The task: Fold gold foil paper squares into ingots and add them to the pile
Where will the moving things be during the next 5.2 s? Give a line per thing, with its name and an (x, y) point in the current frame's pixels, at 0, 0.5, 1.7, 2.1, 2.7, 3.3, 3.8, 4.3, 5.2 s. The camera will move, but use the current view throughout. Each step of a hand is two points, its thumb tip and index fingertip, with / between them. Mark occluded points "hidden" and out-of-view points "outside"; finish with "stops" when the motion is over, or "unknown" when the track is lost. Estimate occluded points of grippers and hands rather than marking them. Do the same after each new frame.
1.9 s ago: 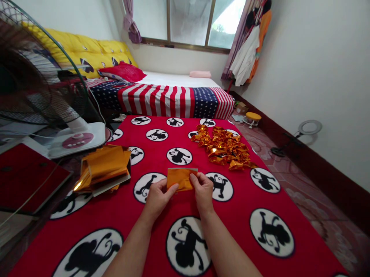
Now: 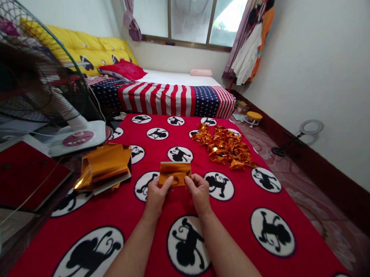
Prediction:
gold foil paper sheet: (175, 173) (181, 179) (179, 182) (179, 182) (179, 182) (179, 183) (177, 185) stops
left hand: (173, 177)/(172, 177) (174, 178)/(174, 179) (169, 176)/(170, 180) (169, 176)/(170, 181) (170, 176)/(172, 180) (169, 176)/(170, 180) (167, 178)/(163, 187) (166, 179)/(162, 183) (169, 190)/(171, 182)
right hand: (186, 177)/(189, 187) (189, 176)/(186, 180) (189, 175)/(190, 183) (192, 174)/(191, 182) (193, 173)/(192, 178) (192, 173)/(192, 179) (188, 176)/(188, 182) (187, 179)/(188, 183) (176, 185)/(181, 182)

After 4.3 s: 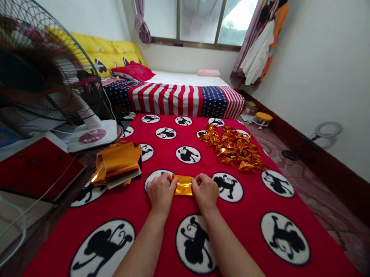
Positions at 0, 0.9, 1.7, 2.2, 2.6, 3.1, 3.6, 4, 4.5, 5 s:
left hand: (175, 178)/(171, 181) (178, 188)/(180, 181) (176, 191)/(180, 180) (169, 189)/(181, 180) (187, 191)/(180, 178) (169, 190)/(179, 183) (170, 187)/(176, 183) (169, 189)/(179, 183) (204, 200)/(205, 184) (179, 188)/(181, 174)
right hand: (195, 179)/(196, 182) (185, 184)/(189, 182) (189, 194)/(190, 182) (198, 195)/(192, 182) (197, 195)/(192, 182) (198, 195)/(194, 181) (148, 200)/(171, 173) (171, 204)/(187, 178) (181, 208)/(182, 186) (180, 208)/(188, 183)

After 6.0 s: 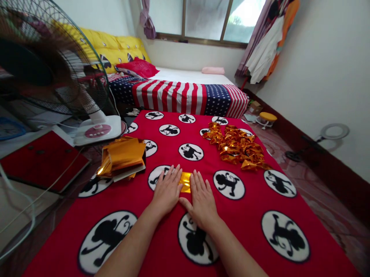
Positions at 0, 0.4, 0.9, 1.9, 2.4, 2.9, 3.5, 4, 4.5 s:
gold foil paper sheet: (185, 182) (184, 181) (182, 182) (182, 182) (181, 178) (181, 188) (180, 197) (179, 210) (183, 203)
left hand: (181, 183)/(183, 170) (205, 194)/(202, 173) (176, 183)/(175, 168) (170, 174)/(174, 170) (167, 172)/(168, 163) (173, 177)/(172, 178) (179, 184)/(178, 187) (180, 193)/(180, 197) (179, 185)/(176, 192)
right hand: (181, 196)/(191, 175) (187, 197)/(186, 176) (185, 195)/(191, 176) (184, 196)/(188, 179) (192, 184)/(186, 183) (190, 182)/(190, 184) (188, 186)/(189, 190) (182, 196)/(184, 199) (188, 189)/(189, 193)

